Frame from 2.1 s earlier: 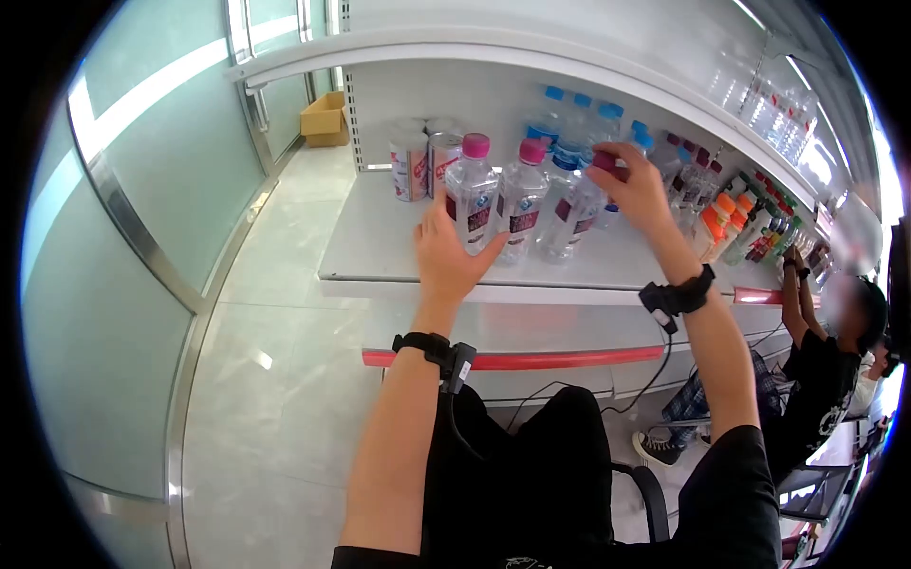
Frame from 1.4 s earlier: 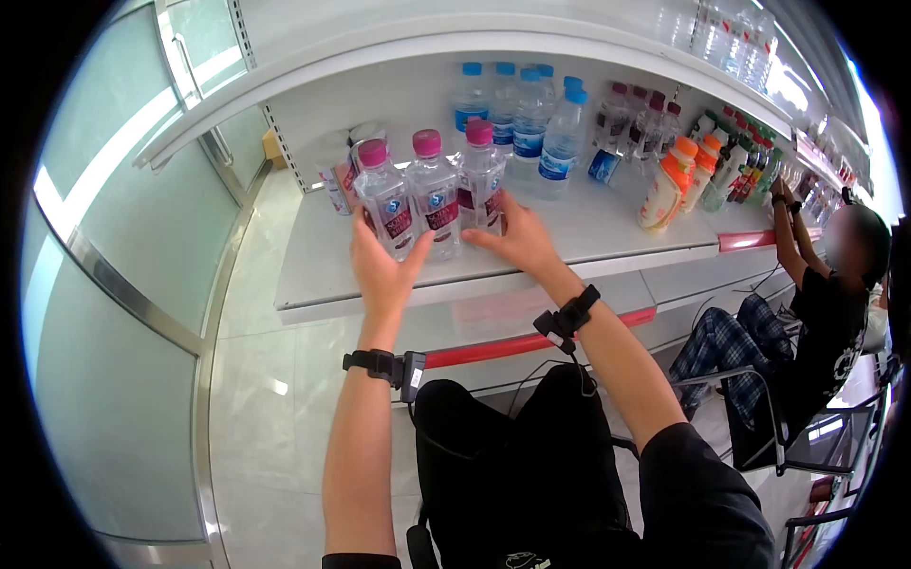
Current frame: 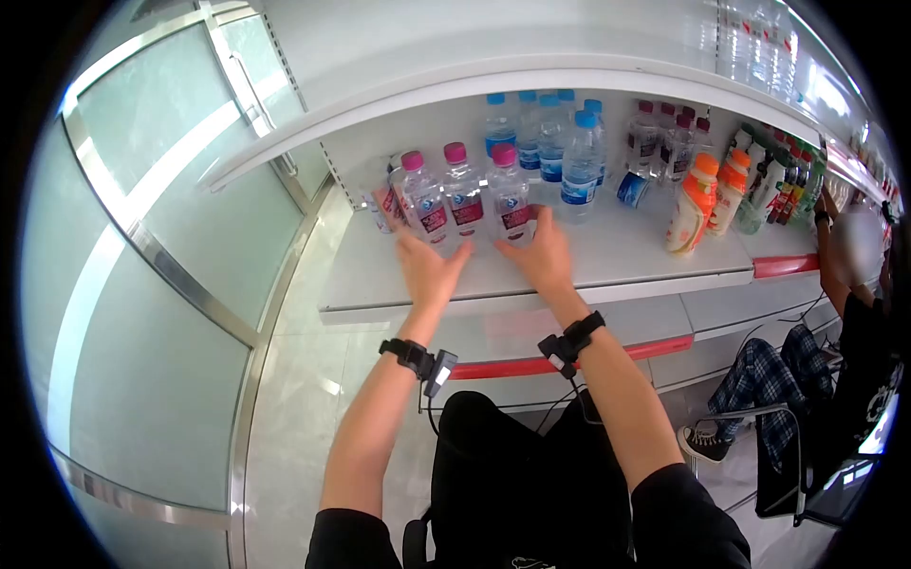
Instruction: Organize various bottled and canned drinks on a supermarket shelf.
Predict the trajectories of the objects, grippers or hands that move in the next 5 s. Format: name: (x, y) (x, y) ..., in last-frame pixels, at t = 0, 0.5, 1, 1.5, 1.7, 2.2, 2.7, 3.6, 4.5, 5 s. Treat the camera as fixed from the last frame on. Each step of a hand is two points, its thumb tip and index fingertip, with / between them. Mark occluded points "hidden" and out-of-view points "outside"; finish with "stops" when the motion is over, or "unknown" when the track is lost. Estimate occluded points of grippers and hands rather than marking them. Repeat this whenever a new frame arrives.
pink-capped clear water bottle: (424, 202) (436, 187) (433, 150) (441, 146) (431, 139) stops
pink-capped clear water bottle: (463, 195) (468, 182) (458, 147) stops
pink-capped clear water bottle: (510, 196) (550, 192) (546, 193) (548, 194) (552, 194) (549, 192) (486, 196) (437, 167) stops
orange and white drink bottle: (692, 205) (692, 205) (692, 205) (692, 205) (692, 205) (692, 205) (692, 205) (692, 205) (692, 205) (712, 198)
left hand: (474, 244)/(410, 218) (492, 211)/(417, 202) (475, 180)/(422, 168) (487, 181)/(435, 169) (496, 174)/(471, 165) (493, 186)/(494, 187) (492, 249)/(476, 222) (464, 199)/(428, 201) (487, 256)/(480, 261) (488, 257)/(479, 262)
right hand: (500, 238)/(533, 202) (520, 226)/(557, 206) (520, 229)/(556, 209) (520, 226)/(556, 206) (521, 226)/(558, 209) (517, 228)/(554, 207) (504, 240)/(506, 203) (513, 239)/(515, 208) (688, 219)/(722, 202) (699, 207)/(735, 194)

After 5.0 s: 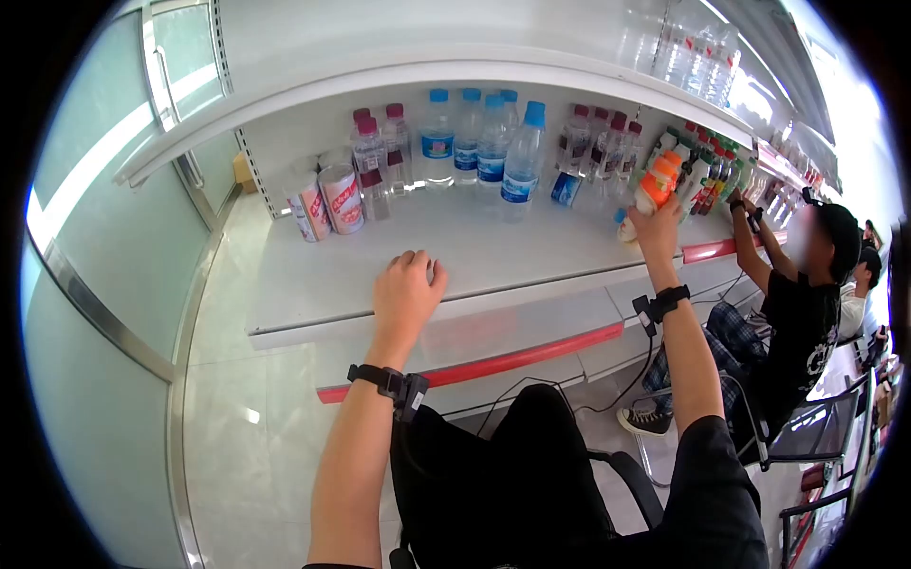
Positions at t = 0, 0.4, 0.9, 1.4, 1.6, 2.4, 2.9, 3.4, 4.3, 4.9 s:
blue-capped water bottle: (578, 193) (578, 193) (578, 193) (566, 189) (571, 157) (552, 150) (552, 155) hidden hidden hidden
right hand: (635, 203)/(669, 190) (598, 197)/(594, 169) (579, 180)/(589, 169) (562, 192)/(577, 176) (571, 145)/(594, 124) (545, 124)/(536, 140) (538, 165)/(539, 153) (537, 165)/(539, 154) (554, 165)/(562, 152) (599, 118)/(623, 119)

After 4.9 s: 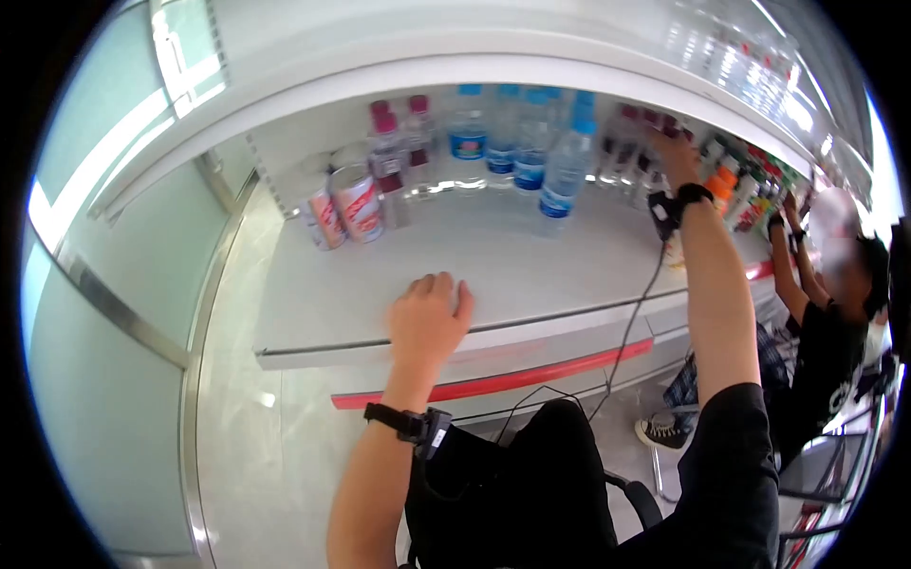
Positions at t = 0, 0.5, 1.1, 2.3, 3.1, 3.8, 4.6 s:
pink-capped clear water bottle: (648, 171) (642, 170) (633, 234) (375, 224) (385, 220) (393, 219) (388, 187)
pink-capped clear water bottle: hidden hidden (644, 243) (440, 211) (424, 162) stops
left hand: (458, 279)/(447, 288) (458, 281)/(444, 293) (470, 284)/(446, 297) (403, 261)/(354, 255) (410, 256)/(361, 252) (416, 256)/(368, 245) (404, 226)/(378, 215)
right hand: (647, 120)/(671, 122) (646, 131)/(672, 134) (657, 186)/(671, 188) (426, 166)/(457, 150) (427, 199)/(446, 181) (515, 265)/(521, 224) (532, 266)/(539, 241)

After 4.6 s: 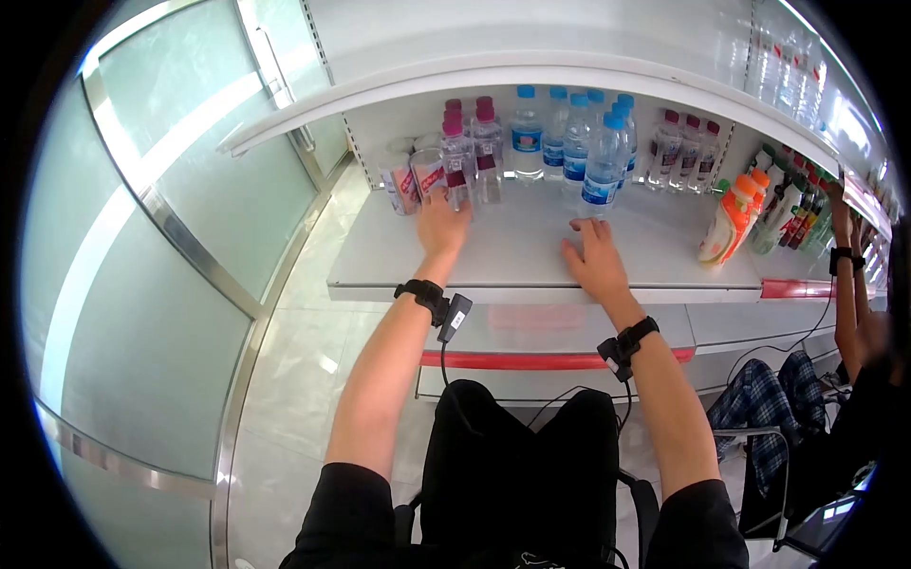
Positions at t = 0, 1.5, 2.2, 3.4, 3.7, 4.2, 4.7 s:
pink-capped clear water bottle: hidden (670, 158) (653, 151) (538, 230) (451, 184) (447, 154) (447, 154)
pink-capped clear water bottle: hidden (690, 162) (671, 155) (561, 241) (472, 190) (500, 193) (488, 183)
left hand: (466, 199)/(446, 189) (461, 203)/(444, 190) (465, 204)/(446, 191) (429, 187)/(432, 191) (423, 188)/(432, 189) (435, 186)/(440, 188) (453, 197)/(440, 185)
right hand: (567, 241)/(575, 221) (569, 241)/(576, 226) (658, 120)/(691, 109) (556, 231)/(567, 184) (485, 180)/(485, 144) (505, 196)/(518, 165) (485, 204)/(498, 182)

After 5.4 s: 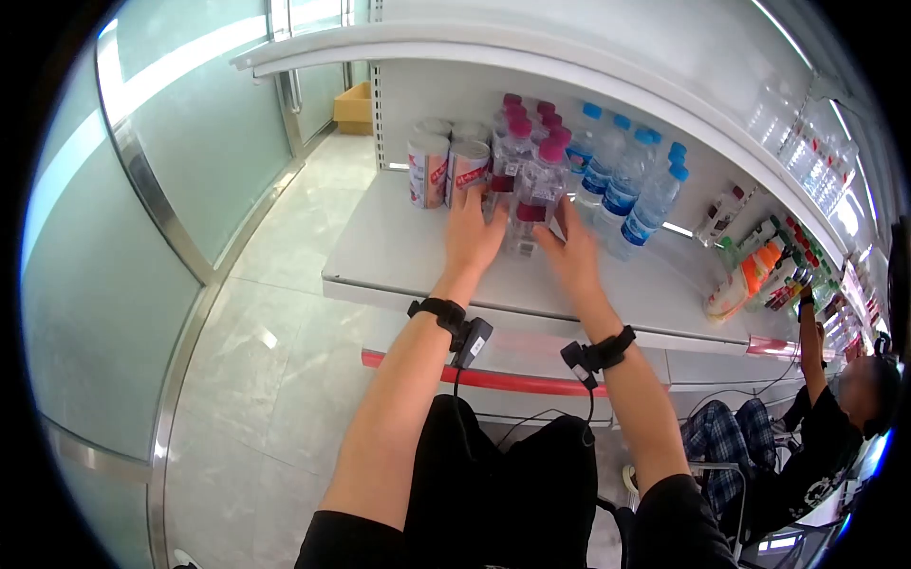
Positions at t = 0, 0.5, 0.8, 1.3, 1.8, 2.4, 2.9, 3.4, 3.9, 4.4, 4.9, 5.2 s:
pink-capped clear water bottle: (552, 149) (552, 149) (567, 181) (564, 182) (563, 179) (557, 171) (551, 177) (547, 177) (549, 172) (549, 173) (549, 173) (570, 166)
pink-capped clear water bottle: (535, 196) (544, 194) (524, 187) (507, 189) (516, 189) (514, 186) (514, 193) (514, 193) (515, 189) (500, 184) stops
left hand: (501, 198)/(484, 185) (545, 226)/(523, 203) (527, 220)/(502, 192) (490, 210)/(475, 167) (526, 209)/(504, 167) (532, 226)/(492, 171) (510, 198)/(478, 166) (487, 183)/(461, 155) (522, 200)/(477, 162) (518, 213)/(483, 170) (531, 210)/(497, 177) (527, 211)/(490, 180)
right hand: (533, 227)/(567, 185) (530, 239)/(556, 197) (544, 235)/(560, 197) (540, 239)/(557, 199) (540, 234)/(557, 198) (579, 141)/(549, 149) (569, 152)/(534, 155) (564, 154)/(531, 155) (568, 149)/(532, 152) (530, 218)/(549, 197) (537, 220)/(549, 202) (606, 262)/(604, 240)

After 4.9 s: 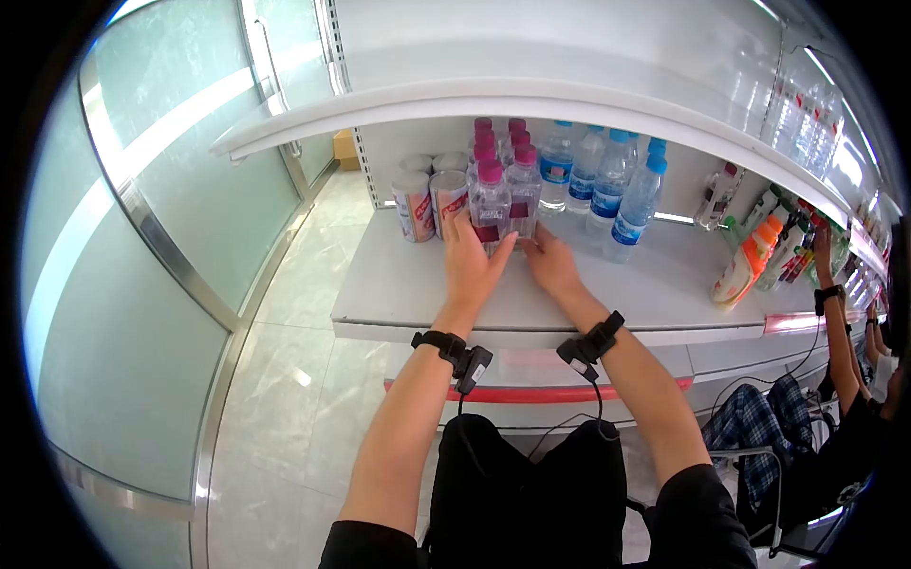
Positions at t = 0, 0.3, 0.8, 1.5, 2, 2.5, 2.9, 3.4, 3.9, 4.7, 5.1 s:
orange and white drink bottle: (746, 262) (746, 262) (746, 262) (746, 262) (746, 262) (746, 262) (746, 262) (746, 262) (746, 262) (737, 257) (723, 242)
pink-capped clear water bottle: (490, 208) (486, 206) (484, 209) (485, 209) (487, 207) (487, 209) (485, 207) (477, 204) (462, 223) (473, 208) (472, 207)
pink-capped clear water bottle: (717, 196) (717, 196) (718, 193) (707, 204) (651, 272) (526, 222) (528, 214) (544, 233) stops
left hand: (512, 231)/(475, 206) (510, 232)/(470, 209) (513, 231)/(463, 204) (513, 232)/(468, 207) (506, 225)/(472, 214) (505, 223)/(472, 214) (519, 234)/(458, 198) (519, 235)/(459, 195) (502, 250)/(452, 215) (509, 229)/(454, 196) (511, 231)/(458, 199)
right hand: (526, 238)/(537, 217) (596, 269)/(593, 247) (712, 188)/(721, 195) (688, 210)/(709, 219) (609, 290)/(626, 282) (519, 261)/(540, 230) (525, 258)/(542, 230) (632, 444)/(639, 409) (642, 458)/(646, 428) (715, 270)/(740, 270) (701, 254)/(725, 256)

